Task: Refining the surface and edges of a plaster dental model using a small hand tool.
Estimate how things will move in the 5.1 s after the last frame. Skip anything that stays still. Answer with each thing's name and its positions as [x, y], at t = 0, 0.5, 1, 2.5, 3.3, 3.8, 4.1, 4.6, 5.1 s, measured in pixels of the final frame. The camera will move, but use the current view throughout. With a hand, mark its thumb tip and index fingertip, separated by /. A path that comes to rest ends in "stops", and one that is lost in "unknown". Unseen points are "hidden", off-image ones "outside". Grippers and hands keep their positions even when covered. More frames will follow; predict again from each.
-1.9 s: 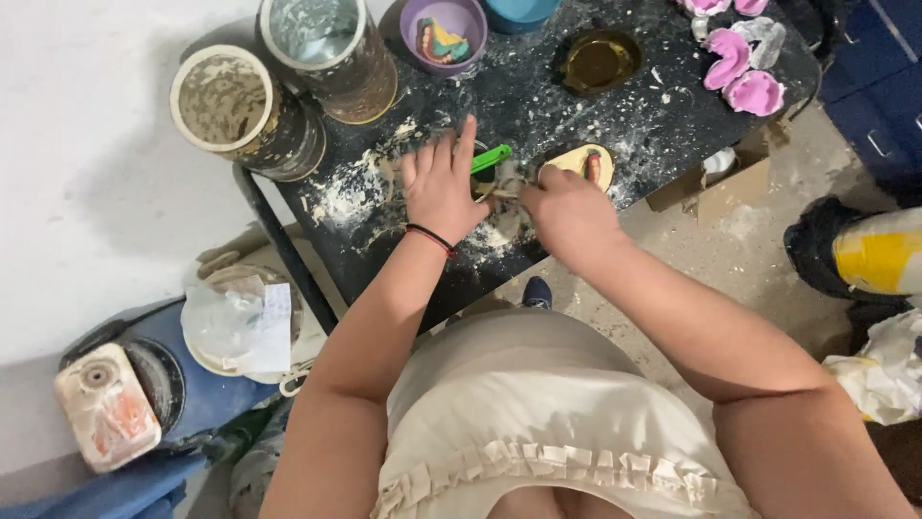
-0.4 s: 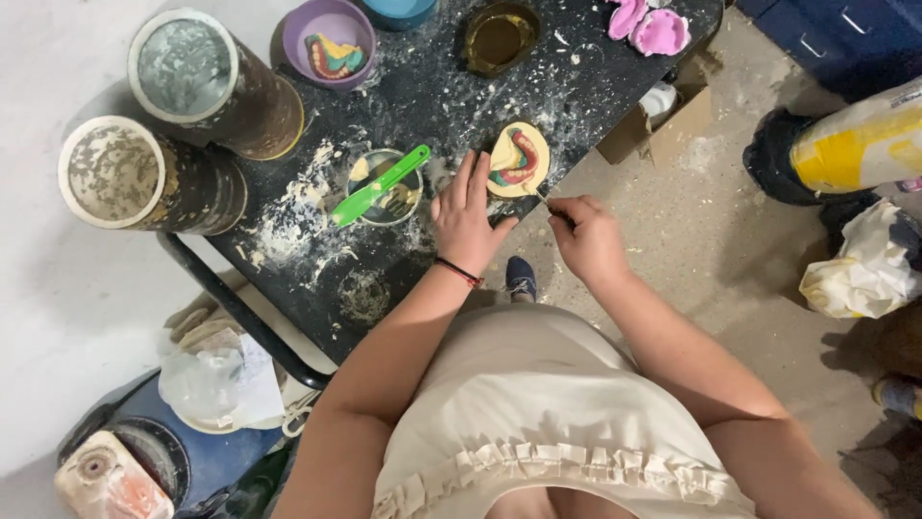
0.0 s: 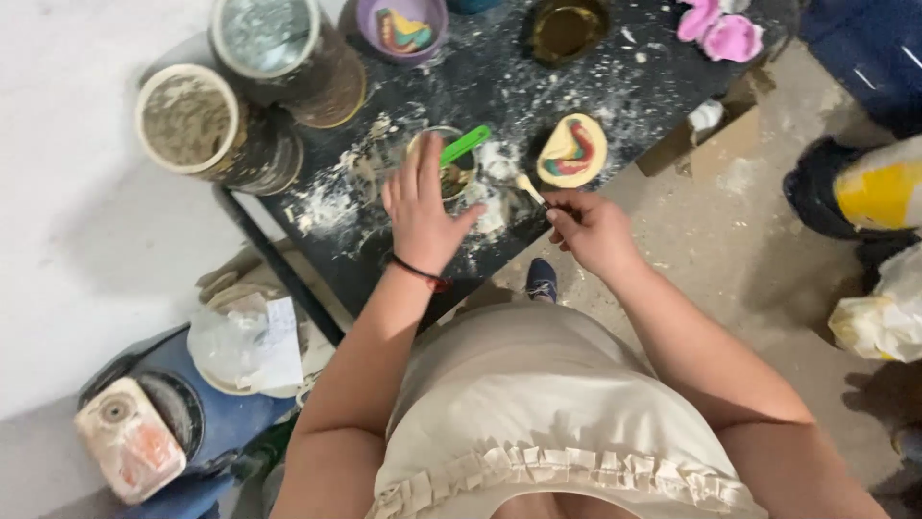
small metal plaster knife: [536, 195] [494, 182] [579, 193] [616, 170] [617, 142] [597, 193] [554, 199] [483, 189] [641, 154]
left hand: [482, 208]/[436, 133] [476, 188]/[442, 110] [537, 256]/[535, 212] [534, 247]/[530, 216] [533, 246]/[530, 216] [529, 249]/[529, 218] [503, 245]/[499, 214] [472, 191]/[437, 112] [575, 213]/[553, 131]
right hand: [556, 213]/[551, 201] [521, 199]/[518, 198] [597, 203]/[589, 190] [635, 172]/[629, 167] [634, 157]/[631, 143] [611, 209]/[606, 196] [569, 217]/[569, 209] [514, 195]/[508, 198] [645, 158]/[632, 159]

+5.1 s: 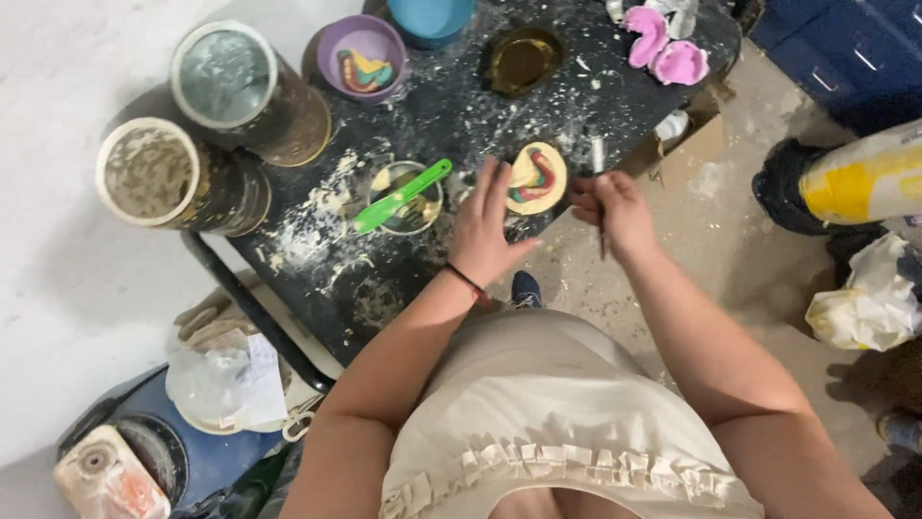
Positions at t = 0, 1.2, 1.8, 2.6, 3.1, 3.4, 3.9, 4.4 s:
yellow plaster dental model with pink teeth arch: [534, 179] [519, 183] [521, 181] [525, 191] [512, 189] stops
small metal plaster knife: [599, 176] [541, 157] [560, 184] [553, 217] [534, 211] [541, 216] [485, 218] [424, 221]
left hand: [539, 237]/[509, 162] [505, 213]/[493, 142] [510, 211]/[493, 143] [534, 229]/[494, 164] [499, 280]/[496, 248] [468, 289]/[465, 270] [412, 236]/[379, 161] [418, 230]/[377, 163]
right hand: [603, 180]/[592, 180] [553, 155]/[548, 148] [582, 183]/[575, 176] [567, 232]/[563, 220] [554, 230]/[547, 218] [560, 238]/[555, 222] [435, 195]/[444, 204] [440, 215]/[437, 211]

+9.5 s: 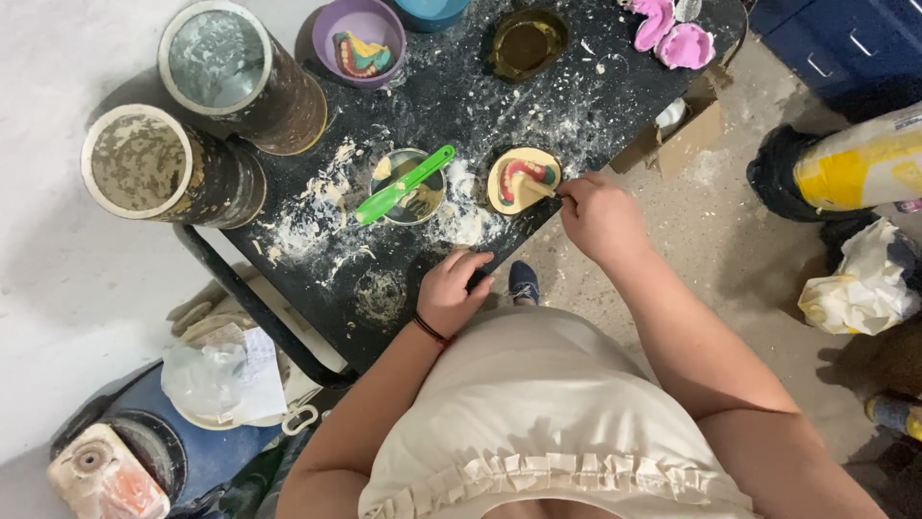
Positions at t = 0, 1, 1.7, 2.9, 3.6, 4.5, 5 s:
small metal plaster knife: [545, 189] [541, 179] [542, 185] [556, 199] [550, 201] [557, 208] [547, 196]
right hand: [567, 203]/[562, 193] [560, 191]/[558, 182] [561, 192]/[553, 187] [577, 208]/[569, 200] [568, 212]/[561, 202] [579, 218]/[570, 208] [568, 206]/[561, 196]

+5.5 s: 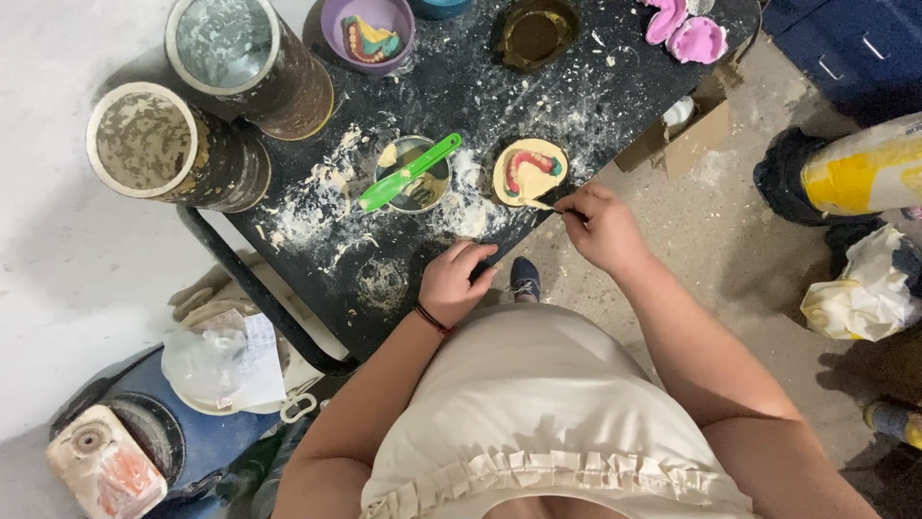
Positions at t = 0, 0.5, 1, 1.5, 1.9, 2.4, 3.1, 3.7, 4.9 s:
small metal plaster knife: [545, 206] [449, 187] [467, 189] [514, 154] [537, 205] [542, 191] [554, 190] [591, 168] hidden
left hand: [491, 267]/[495, 249] [449, 208]/[406, 120] [455, 190]/[405, 111] [460, 195]/[406, 114] [506, 277]/[506, 237] [504, 277]/[502, 244] [504, 274]/[501, 246] [504, 267]/[498, 237] [430, 208]/[397, 130]
right hand: [568, 214]/[559, 206] [472, 195]/[462, 184] [491, 190]/[481, 185] [539, 166]/[525, 156] [556, 215]/[549, 202] [564, 203]/[559, 191] [572, 205]/[569, 192] [600, 193]/[601, 184] [469, 151]/[473, 164]

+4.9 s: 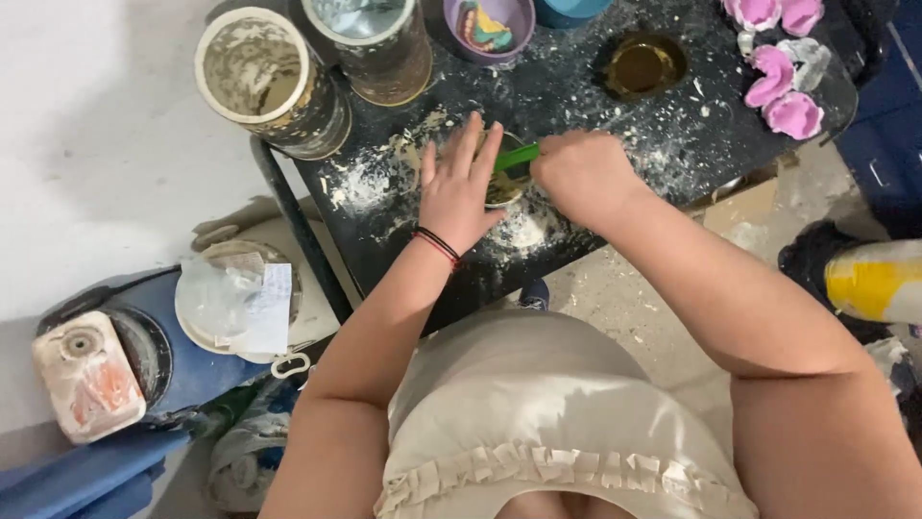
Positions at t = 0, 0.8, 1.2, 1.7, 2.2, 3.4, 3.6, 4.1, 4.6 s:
small metal plaster knife: hidden [605, 187] [597, 216] [593, 217] [586, 201] [593, 202] [593, 211] [606, 210] [575, 207]
left hand: [500, 208]/[499, 126] [528, 262]/[530, 217] [533, 295]/[540, 266] [532, 293]/[540, 268] [532, 294]/[541, 270] [533, 295]/[539, 274] [533, 293]/[542, 273] [534, 294]/[541, 274] [509, 216]/[487, 143]
right hand: [558, 164]/[558, 177] [625, 191]/[624, 185] [614, 222]/[614, 215] [607, 226]/[611, 216] [602, 193]/[607, 201] [611, 188]/[609, 197] [615, 203]/[613, 210] [623, 213]/[626, 205] [553, 171]/[547, 181]

